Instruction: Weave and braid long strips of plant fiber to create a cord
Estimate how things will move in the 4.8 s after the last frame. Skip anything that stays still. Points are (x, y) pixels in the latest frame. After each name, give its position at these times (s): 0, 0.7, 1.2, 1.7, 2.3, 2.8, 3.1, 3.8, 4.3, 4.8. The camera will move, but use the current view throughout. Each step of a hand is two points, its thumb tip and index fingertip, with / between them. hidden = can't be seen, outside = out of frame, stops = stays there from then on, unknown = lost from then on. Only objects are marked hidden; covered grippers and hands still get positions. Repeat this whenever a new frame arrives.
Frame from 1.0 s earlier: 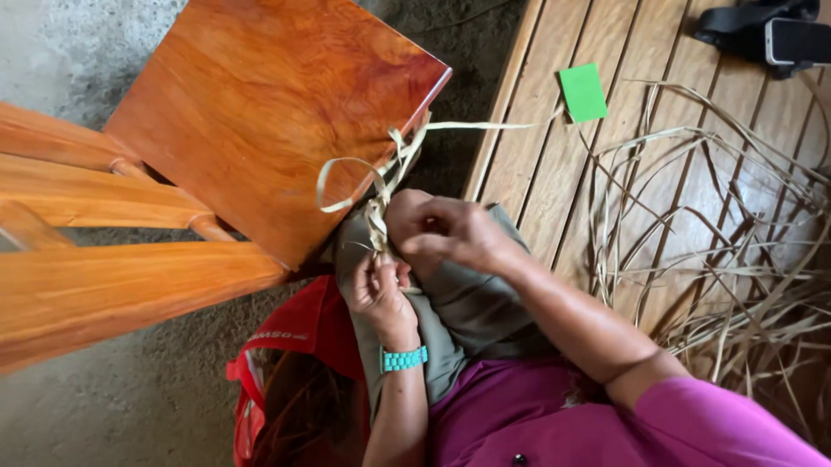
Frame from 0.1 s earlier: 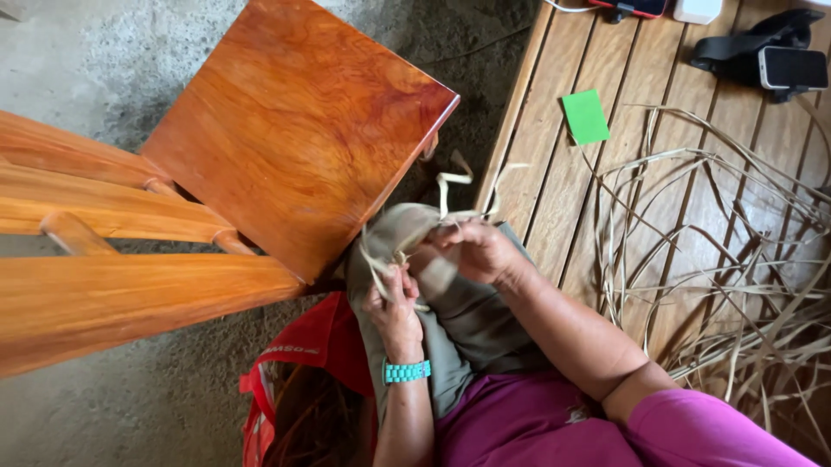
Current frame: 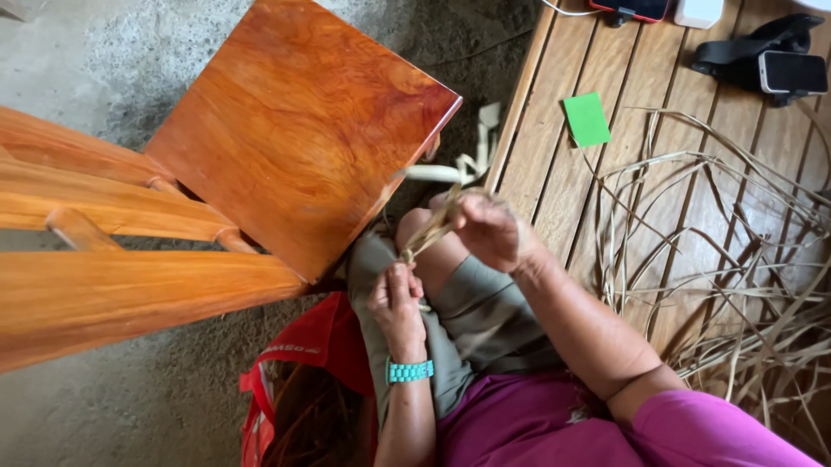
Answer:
braided plant fiber strips: (406, 256) (380, 254) (387, 252) (389, 248) (384, 253) (385, 253) (392, 250) (377, 256) (388, 255) (389, 252)
left hand: (398, 267)/(415, 267) (383, 267)/(395, 263) (384, 270)/(401, 266) (391, 268)/(396, 255) (377, 266)/(381, 259) (380, 264)/(383, 262) (388, 266)/(393, 265) (378, 266)/(382, 264) (387, 266)/(386, 263) (391, 264)/(385, 259)
right hand: (471, 209)/(467, 216) (485, 245)/(477, 240) (395, 262)/(394, 267) (395, 249)/(391, 240) (399, 268)/(393, 263) (404, 303)/(400, 291) (412, 313)/(412, 306) (645, 279)/(637, 278) (426, 270)/(425, 270) (403, 274)/(411, 269)

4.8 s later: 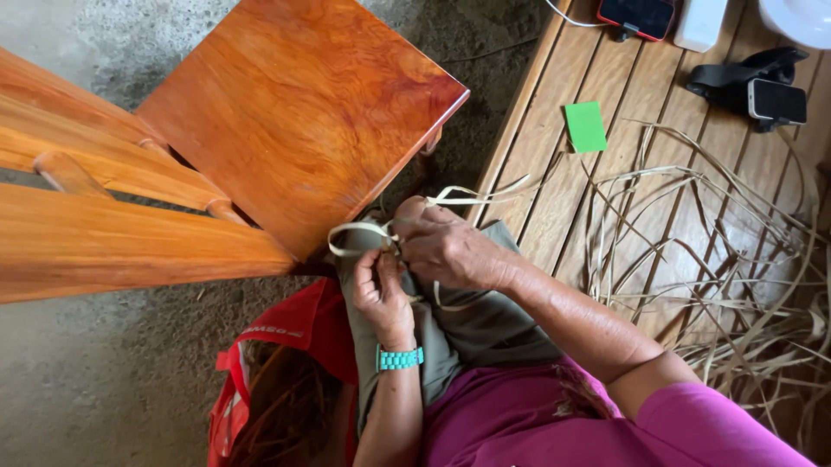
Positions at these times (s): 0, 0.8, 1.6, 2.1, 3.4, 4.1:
braided plant fiber strips: (391, 241) (400, 244) (398, 253) (396, 257) (402, 249) (397, 260)
left hand: (390, 254)/(385, 249) (408, 261)/(401, 261) (402, 261)/(406, 260) (410, 259)/(403, 249) (404, 264)/(401, 256) (394, 264)/(397, 258)
right hand: (405, 263)/(413, 260) (417, 262)/(431, 261) (570, 180)/(576, 184) (433, 244)/(419, 236) (464, 222)/(452, 196) (523, 150)/(529, 167)

